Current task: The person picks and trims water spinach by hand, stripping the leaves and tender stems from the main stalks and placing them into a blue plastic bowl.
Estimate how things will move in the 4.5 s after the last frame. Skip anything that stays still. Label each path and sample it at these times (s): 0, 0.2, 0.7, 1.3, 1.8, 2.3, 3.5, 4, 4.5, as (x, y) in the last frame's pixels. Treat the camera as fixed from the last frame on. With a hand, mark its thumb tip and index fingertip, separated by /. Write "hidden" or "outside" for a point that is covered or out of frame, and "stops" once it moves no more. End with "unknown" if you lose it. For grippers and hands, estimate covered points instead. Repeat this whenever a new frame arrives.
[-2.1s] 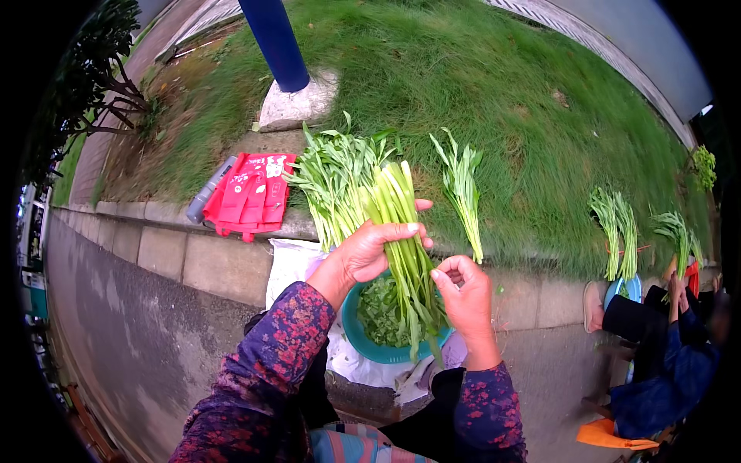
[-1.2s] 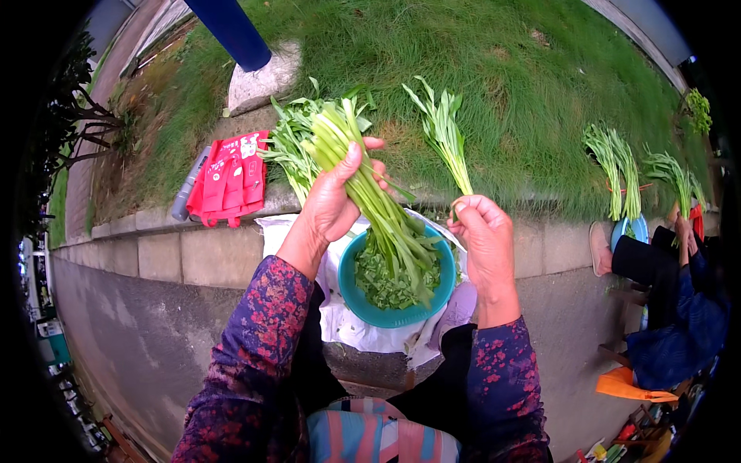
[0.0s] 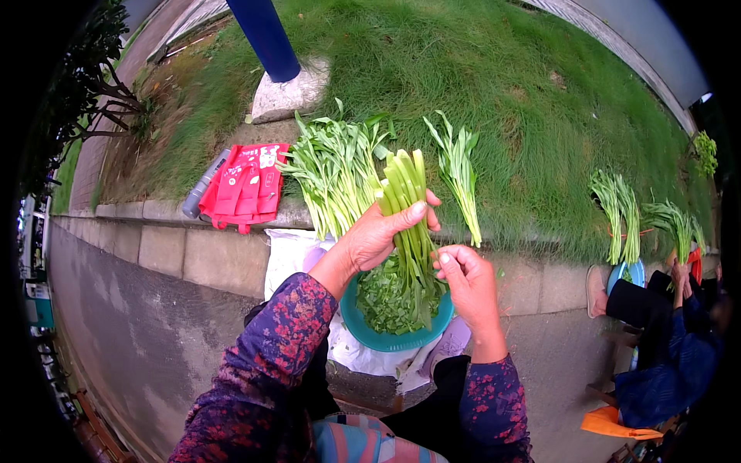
bunch of water spinach: (411, 231) (415, 228) (406, 225) (405, 225) (398, 223) (415, 241) (393, 232) (382, 225) (391, 267)
left hand: (422, 205)/(434, 201) (437, 222)/(437, 209) (439, 232)/(435, 212) (425, 202)/(419, 197) (409, 189)/(408, 189) (437, 216)/(435, 213) (424, 245)/(431, 218) (412, 236)/(426, 214) (418, 292)/(422, 286)
right hand: (443, 254)/(436, 254) (438, 263)/(437, 263) (461, 251)/(459, 256) (463, 248)/(459, 249) (412, 300)/(409, 301) (445, 249)/(447, 243) (434, 286)/(429, 276) (481, 252)/(485, 243) (477, 256)/(479, 245)

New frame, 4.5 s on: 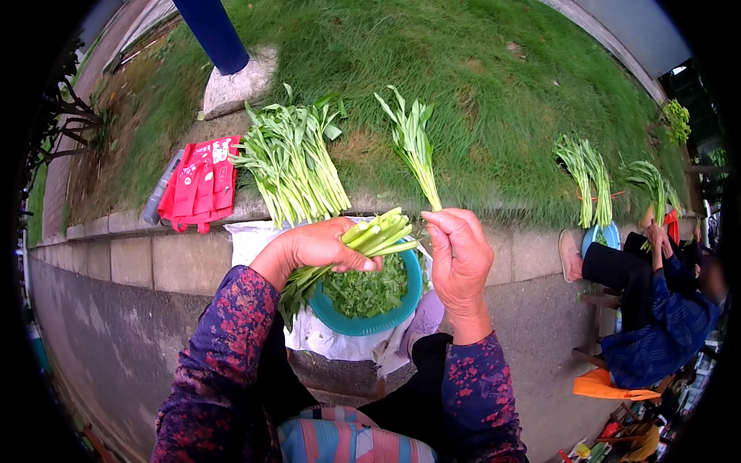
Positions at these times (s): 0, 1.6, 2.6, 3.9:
bunch of water spinach: (343, 247) (336, 230) (324, 225) (334, 225)
left hand: (374, 271)/(379, 264) (367, 239)/(374, 228) (350, 243)/(365, 220) (366, 231)/(369, 217)
right hand: (431, 226)/(431, 214) (444, 233)/(443, 228) (417, 240)/(420, 244) (400, 276)/(402, 275)

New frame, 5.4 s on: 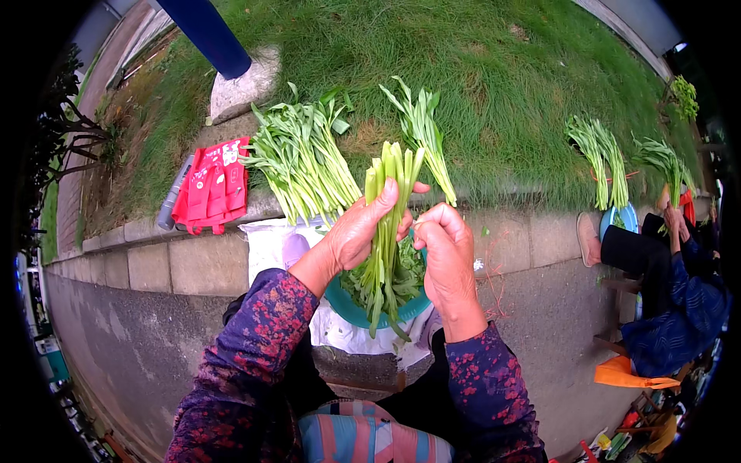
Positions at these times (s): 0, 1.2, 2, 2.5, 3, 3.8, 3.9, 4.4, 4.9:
left hand: (389, 176)/(424, 190) (389, 186)/(417, 185) (410, 200)/(434, 201) (384, 177)/(429, 195) (393, 192)/(423, 205) (417, 218)/(424, 194) (418, 218)/(426, 200) (395, 190)/(426, 190) (397, 192)/(417, 205)
right hand: (416, 224)/(422, 231) (404, 232)/(411, 231) (413, 235)/(419, 235) (410, 228)/(417, 236) (399, 236)/(413, 198) (419, 223)/(428, 217) (419, 223)/(427, 218) (421, 219)/(425, 201) (410, 213)/(416, 202)

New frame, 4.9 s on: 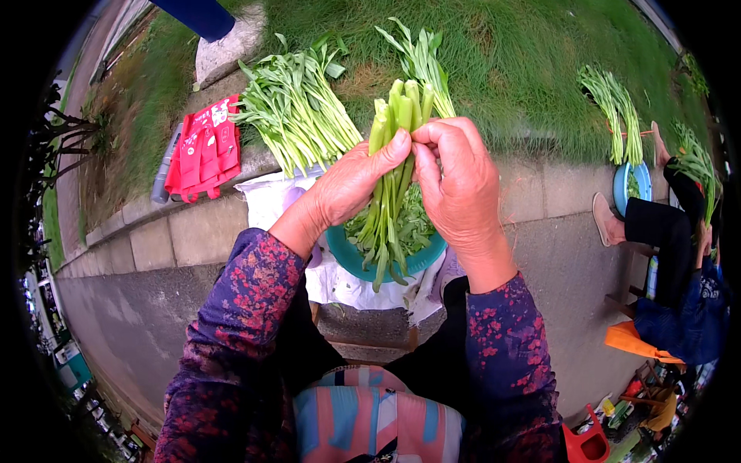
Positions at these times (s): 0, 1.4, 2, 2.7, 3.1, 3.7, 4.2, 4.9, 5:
bunch of water spinach: (391, 179) (389, 171) (399, 198) (403, 201) (406, 207) (399, 203) (404, 197) (365, 164) (365, 163)
left hand: (401, 125)/(426, 143) (368, 100)/(398, 128) (361, 126)/(416, 118) (436, 179)/(441, 159) (436, 168)/(447, 161) (415, 149)/(423, 150) (430, 174)/(432, 153) (358, 132)/(388, 104) (359, 133)/(389, 105)
right hand: (417, 150)/(424, 136) (362, 215)/(387, 147) (398, 205)/(373, 195) (419, 149)/(413, 145) (460, 128)/(440, 136) (449, 120)/(432, 124) (408, 125)/(403, 131) (415, 152)/(415, 149) (403, 162)/(405, 154)

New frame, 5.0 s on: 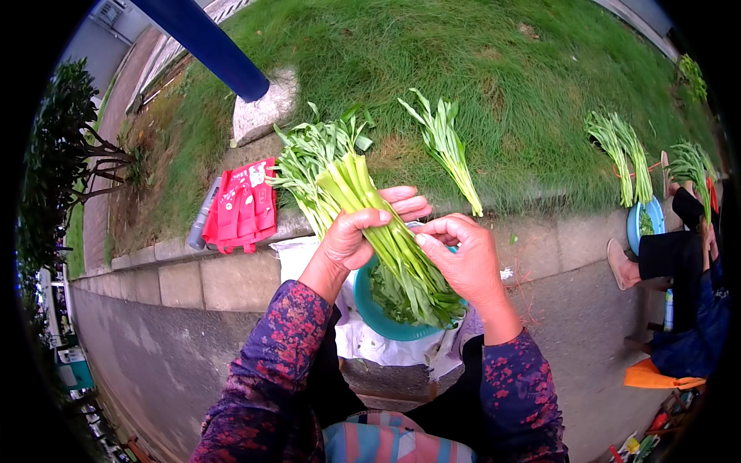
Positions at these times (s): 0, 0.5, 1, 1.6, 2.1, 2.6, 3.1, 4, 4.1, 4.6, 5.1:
bunch of water spinach: (391, 241) (395, 247) (389, 231) (395, 244) (396, 243) (392, 237) (375, 223) (369, 234) (372, 231) (356, 228) (389, 237)
left hand: (387, 216)/(411, 189) (400, 225)/(416, 209) (375, 187)/(381, 179) (390, 198)/(399, 187) (395, 199)/(402, 188) (401, 209)/(409, 187) (370, 186)/(369, 172) (380, 193)/(385, 179) (384, 194)/(389, 180) (362, 185)/(365, 177) (395, 192)/(400, 187)
right hand: (423, 239)/(425, 232) (438, 236)/(442, 234) (471, 214)/(471, 198) (442, 233)/(432, 236) (436, 240)/(433, 235) (449, 235)/(443, 233) (475, 227)/(472, 211) (582, 231)/(572, 227) (528, 225)/(518, 229) (430, 213)/(424, 217) (426, 220)/(432, 209)

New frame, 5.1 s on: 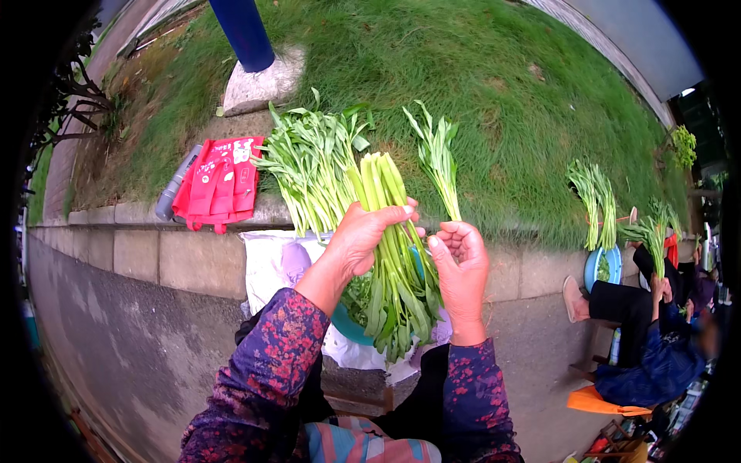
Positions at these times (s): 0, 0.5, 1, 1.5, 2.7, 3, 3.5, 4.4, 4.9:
bunch of water spinach: (394, 249) (403, 252) (386, 228) (388, 236) (392, 250) (394, 246) (391, 243) (409, 252) (404, 256)
left hand: (410, 208)/(411, 201) (419, 217)/(419, 207) (397, 189)/(397, 181) (364, 176)/(371, 166) (397, 193)/(394, 194) (404, 197)/(396, 196) (399, 192)/(397, 194) (415, 202)/(427, 204) (410, 204)/(422, 204)
right hand: (433, 239)/(439, 230) (425, 250)/(432, 242) (465, 237)/(463, 234) (479, 236)/(474, 230) (432, 261)/(438, 240) (461, 251)/(456, 244) (474, 240)/(474, 234) (435, 243)/(438, 233) (424, 247)/(420, 241)

